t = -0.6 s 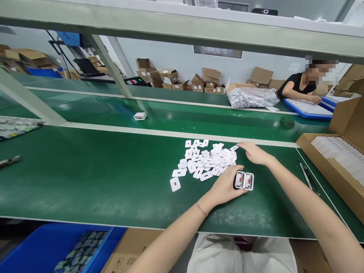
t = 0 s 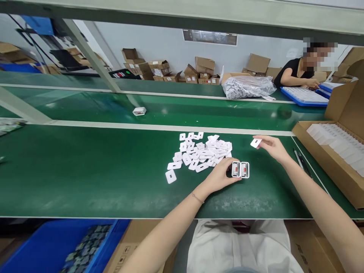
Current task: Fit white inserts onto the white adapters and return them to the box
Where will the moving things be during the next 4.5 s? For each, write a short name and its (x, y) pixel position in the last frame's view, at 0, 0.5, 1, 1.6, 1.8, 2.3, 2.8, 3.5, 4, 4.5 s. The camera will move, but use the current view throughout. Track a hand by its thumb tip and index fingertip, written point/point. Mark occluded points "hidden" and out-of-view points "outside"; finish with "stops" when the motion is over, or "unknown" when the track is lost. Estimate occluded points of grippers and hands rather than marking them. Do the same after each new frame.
white adapter: (235, 169) (241, 171) (241, 168) (237, 163) (241, 163) (269, 190) (283, 229) (294, 252) (313, 230) (337, 216)
flat white slotted insert: (256, 143) (242, 166) (241, 168) (240, 164) (245, 162) (265, 183) (274, 206) (285, 228) (290, 214) (301, 209)
left hand: (242, 178)/(241, 163) (244, 180)/(241, 161) (243, 174)/(240, 162) (242, 173)/(239, 158) (244, 177)/(240, 152) (266, 201)/(255, 162) (278, 213)/(274, 182) (280, 232)/(270, 186) (298, 221)/(265, 171) (310, 214)/(278, 165)
right hand: (257, 141)/(250, 138) (241, 164)/(236, 162) (240, 169)/(237, 159) (241, 167)/(238, 158) (245, 163)/(239, 157) (263, 183)/(261, 164) (277, 203)/(267, 201) (280, 224)/(268, 195) (300, 212)/(287, 197) (309, 209)/(294, 188)

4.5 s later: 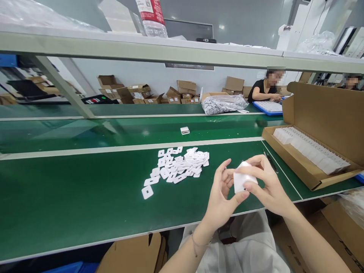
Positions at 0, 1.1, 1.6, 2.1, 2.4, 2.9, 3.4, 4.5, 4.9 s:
white adapter: (244, 178) (284, 138) (289, 145) hidden hidden hidden hidden hidden hidden
white adapter: (221, 172) (221, 172) (221, 172) (221, 172) (221, 175) (220, 173) (216, 169) stops
white adapter: (185, 130) (185, 130) (185, 130) (185, 130) (185, 130) (196, 120) (206, 156) (219, 167) (221, 166)
flat white slotted insert: (245, 189) (286, 141) hidden hidden hidden hidden hidden hidden hidden
flat white slotted insert: hidden hidden hidden hidden hidden hidden hidden (216, 149) (216, 159)
right hand: (244, 185)/(236, 173) (286, 141)/(286, 134) (288, 141)/(294, 139) (272, 133)/(271, 128) (222, 139)/(220, 135) (220, 131)/(219, 128) (224, 174)/(216, 156) (217, 152)/(217, 151) (216, 160)/(219, 161)

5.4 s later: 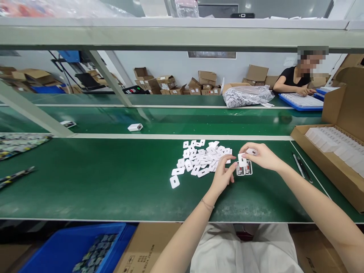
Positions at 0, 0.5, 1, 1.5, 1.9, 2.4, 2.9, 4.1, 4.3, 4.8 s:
flat white slotted insert: (242, 159) (240, 164) stops
flat white slotted insert: (251, 152) (250, 159) (250, 163) hidden hidden hidden hidden (250, 164) stops
left hand: (238, 161)/(236, 160) (244, 165)/(243, 162) (246, 168)/(243, 162) (245, 168)/(241, 161) (246, 167)/(243, 160) (247, 169)/(242, 162) (246, 169)/(242, 160) (249, 174)/(246, 161) stops
right hand: (241, 155)/(240, 157) (240, 161)/(241, 163) (241, 165)/(240, 164) (242, 164)/(238, 162) (240, 169)/(240, 162) (236, 165)/(240, 163) (240, 153)/(241, 157) (248, 165)/(244, 163) (247, 164)/(241, 162) (246, 165)/(242, 156)

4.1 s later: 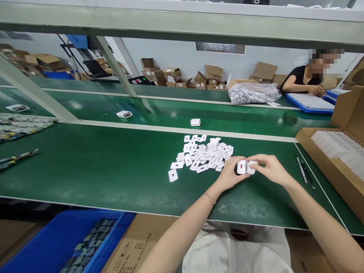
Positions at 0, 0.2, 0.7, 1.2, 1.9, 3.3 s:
white adapter: (241, 168) (240, 167) (241, 167) (244, 168) (244, 168) (248, 176)
white adapter: (250, 169) (249, 169) (249, 167) (270, 173) (278, 193) (256, 191)
flat white slotted insert: (241, 167) (241, 167) (241, 167) (244, 167) (244, 167) (252, 177)
flat white slotted insert: (251, 165) (249, 165) (249, 166) (273, 183) (285, 208) (259, 192)
left hand: (249, 175)/(247, 161) (249, 176)/(247, 161) (249, 176)/(246, 159) (261, 188)/(252, 163) (278, 207)/(266, 181) (238, 165)/(252, 167)
right hand: (249, 165)/(245, 163) (247, 164)/(242, 162) (247, 165)/(243, 156) (272, 181)/(269, 161) (289, 206)/(273, 201) (256, 197)/(256, 168)

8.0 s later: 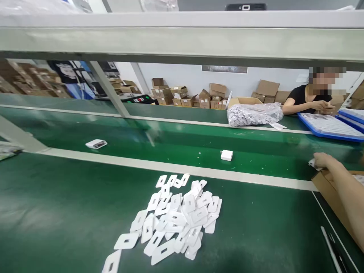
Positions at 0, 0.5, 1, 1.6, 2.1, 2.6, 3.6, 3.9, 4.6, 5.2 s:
white adapter: hidden (235, 154) (236, 215) outside outside outside outside stops
white adapter: (227, 155) (240, 159) (244, 215) outside outside outside outside outside outside outside
silver craft knife: (332, 250) (332, 250) (332, 250) (332, 250) (332, 250) (332, 250) (332, 250) (332, 250) (332, 250) (319, 231)

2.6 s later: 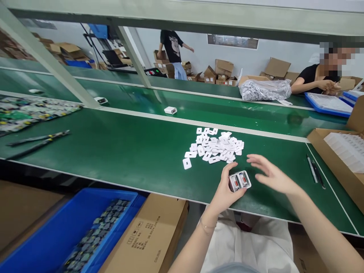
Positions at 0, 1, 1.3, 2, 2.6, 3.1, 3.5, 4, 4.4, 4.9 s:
white adapter: (234, 183) (238, 178) (240, 179) (236, 181) (238, 182) (236, 181) (239, 188) (242, 196) stops
silver craft knife: (312, 169) (312, 169) (312, 169) (312, 169) (301, 159) (307, 164) (299, 178) (274, 183) stops
left hand: (245, 188)/(238, 164) (239, 190)/(240, 170) (244, 191)/(236, 166) (246, 187)/(240, 170) (245, 190)/(243, 172) (242, 188)/(240, 170) (244, 197)/(242, 176) (246, 207)/(246, 183) stops
right hand: (255, 174)/(245, 157) (235, 150)/(231, 148) (237, 144)/(235, 148) (317, 161)/(327, 169) (302, 160)/(304, 162) (309, 159)/(302, 154) (283, 178)/(274, 182) (254, 183)/(248, 188) (254, 186)/(248, 192) (251, 186)/(247, 190)

